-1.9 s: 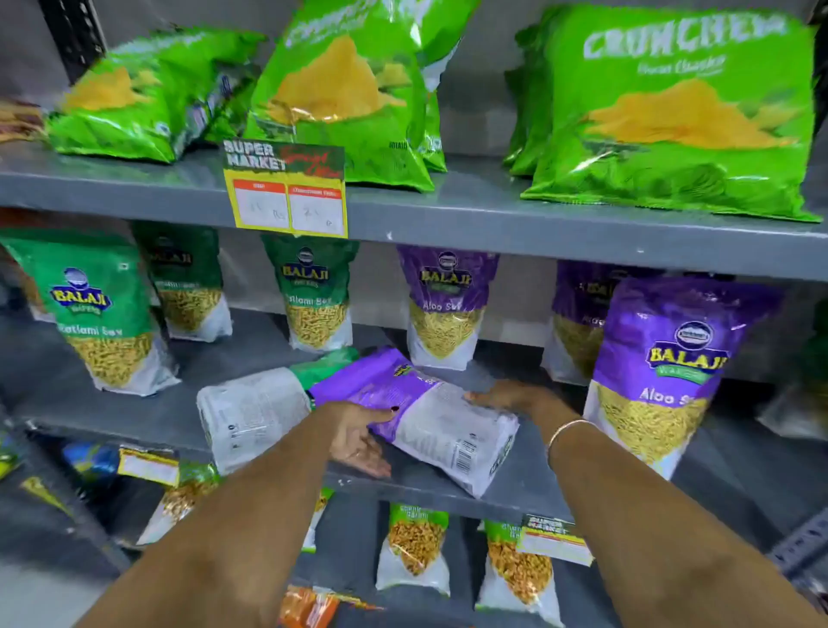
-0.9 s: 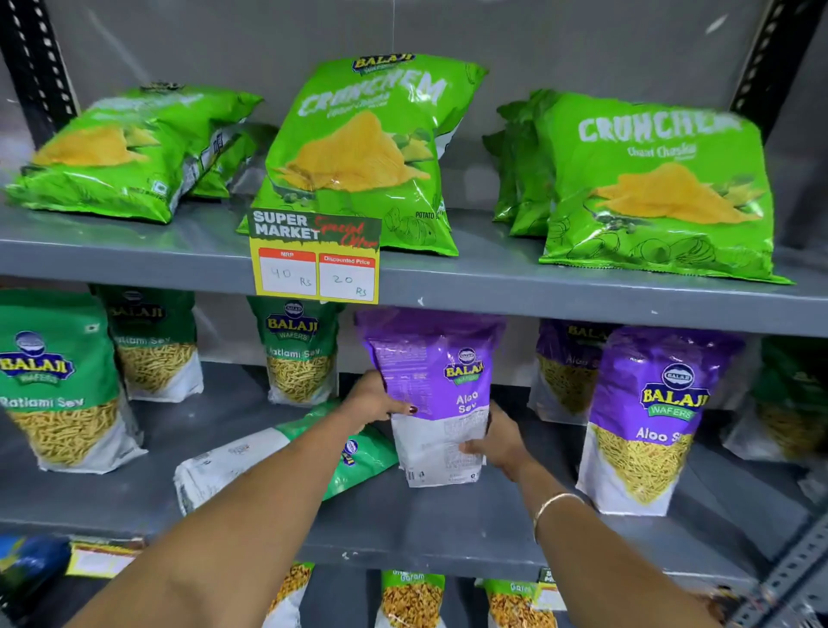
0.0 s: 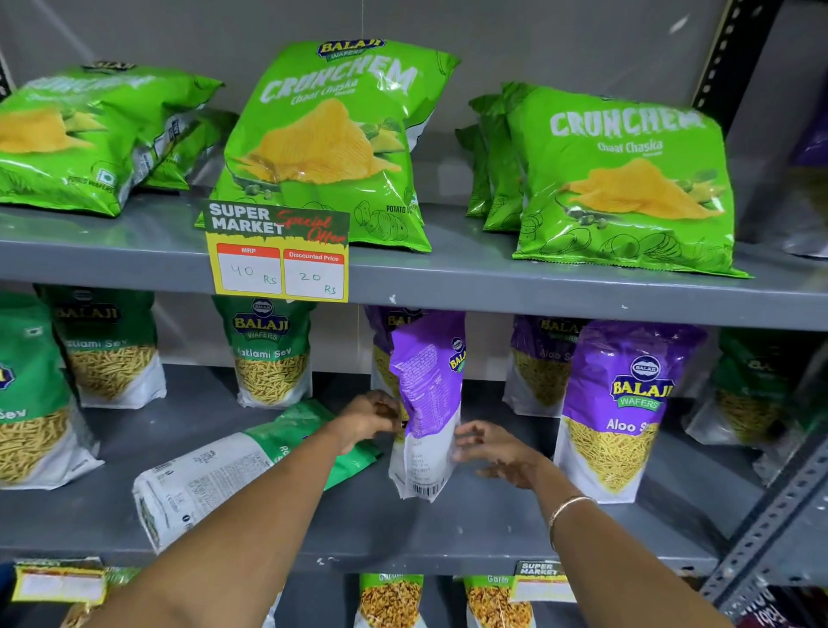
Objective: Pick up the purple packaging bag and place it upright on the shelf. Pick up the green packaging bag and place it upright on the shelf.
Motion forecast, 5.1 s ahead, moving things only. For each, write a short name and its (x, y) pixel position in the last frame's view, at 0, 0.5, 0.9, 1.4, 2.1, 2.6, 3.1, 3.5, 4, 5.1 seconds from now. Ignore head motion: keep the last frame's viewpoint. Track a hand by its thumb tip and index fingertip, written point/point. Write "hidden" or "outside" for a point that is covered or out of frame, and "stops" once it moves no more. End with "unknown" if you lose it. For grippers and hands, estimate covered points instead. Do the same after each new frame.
purple Balaji Aloo Sev bag: (427, 401) (431, 406) (433, 399) (434, 399) (454, 400) stops
green Balaji Ratlami Sev bag: (248, 466) (248, 466) (248, 466) (248, 466) (147, 494) (132, 479) (182, 388) (208, 389) (208, 398) (240, 390)
left hand: (395, 432)/(402, 408) (414, 439)/(398, 406) (400, 444)/(386, 412) (400, 442)/(391, 421) (187, 461)/(176, 487) (171, 486)/(149, 477) (193, 472)/(199, 426) (187, 473)/(193, 413) (196, 449)/(199, 420) (217, 450)/(204, 423)
right hand: (449, 456)/(453, 436) (429, 461)/(451, 428) (462, 435)/(472, 420) (448, 449)/(449, 418) (230, 486)/(232, 509) (203, 498)/(207, 497) (228, 451)/(251, 409) (247, 446)/(292, 422) (239, 462)/(251, 434) (242, 457)/(277, 412)

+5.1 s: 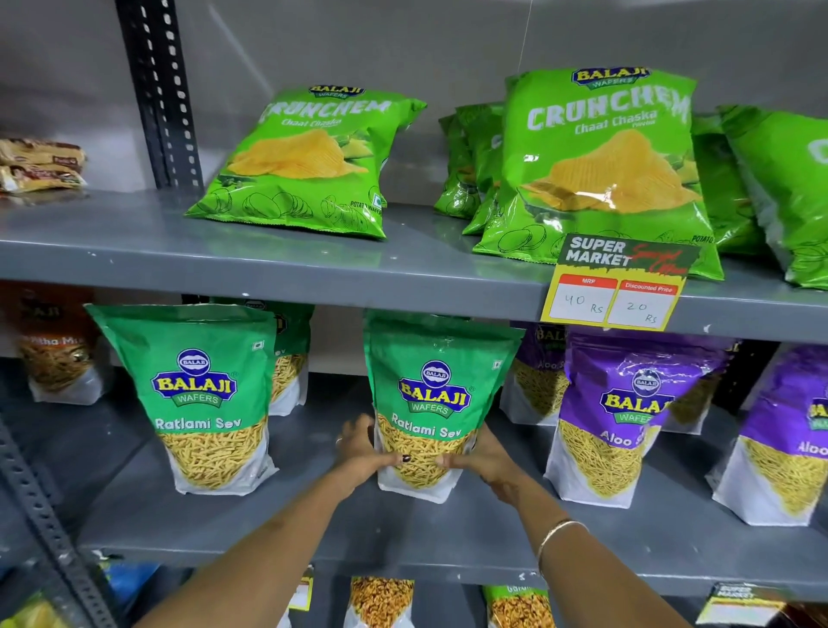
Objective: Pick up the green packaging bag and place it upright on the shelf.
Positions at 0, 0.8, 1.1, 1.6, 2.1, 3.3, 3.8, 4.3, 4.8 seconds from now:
green Balaji Ratlami Sev bag: (430, 404) (435, 399) (435, 399) (435, 399) (435, 399) (425, 402) (422, 436) (423, 437) (399, 441)
green Balaji Ratlami Sev bag: (201, 398) (210, 397) (228, 393) (208, 419) (198, 429) (170, 435) stops
left hand: (401, 462)/(378, 435) (228, 468)/(223, 483) (190, 457)/(171, 438) (175, 493)/(170, 466) (166, 509)/(163, 478) (398, 480)/(377, 445) (390, 518)/(366, 483) (392, 543)/(365, 504) (562, 511)/(541, 504)
right hand: (437, 470)/(447, 425) (320, 484)/(350, 489) (222, 463)/(264, 430) (192, 491)/(236, 454) (181, 512)/(223, 469) (439, 472)/(450, 436) (436, 513)/(456, 467) (443, 516)/(461, 472) (611, 488)/(643, 468)

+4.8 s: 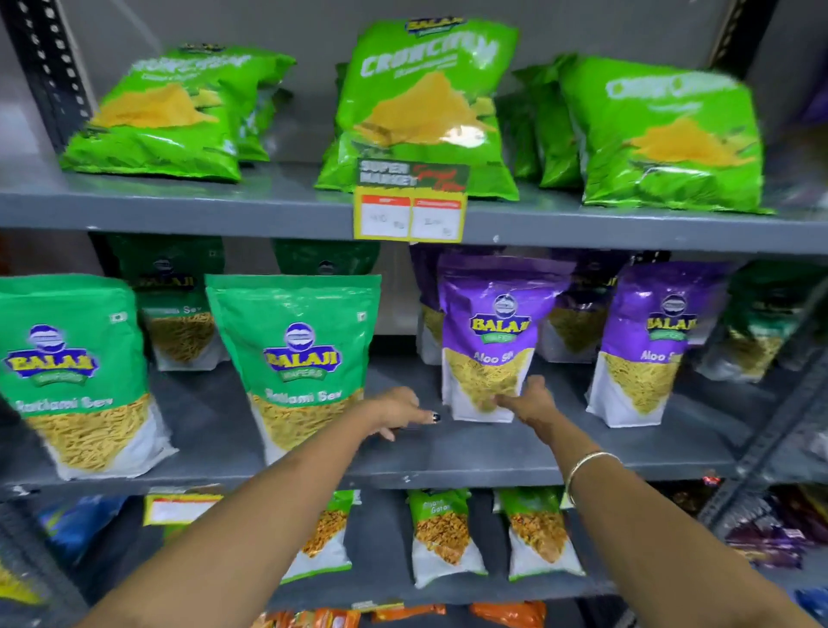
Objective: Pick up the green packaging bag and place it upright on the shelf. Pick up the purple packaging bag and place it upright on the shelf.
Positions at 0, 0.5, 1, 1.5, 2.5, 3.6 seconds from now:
purple Balaji Aloo Sev bag: (493, 339) (484, 342) (491, 366) stops
purple Balaji Aloo Sev bag: (651, 343) (651, 343) (651, 343) (651, 343) (630, 343) (655, 369)
left hand: (433, 419)/(421, 417) (486, 397)/(463, 371) (488, 428)/(456, 404) (502, 424)/(447, 394) (635, 401)/(603, 381) (664, 428)/(623, 411)
right hand: (483, 400)/(519, 385) (504, 397)/(497, 373) (511, 425)/(511, 395) (516, 424)/(525, 394) (656, 404)/(645, 380) (686, 430)/(685, 404)

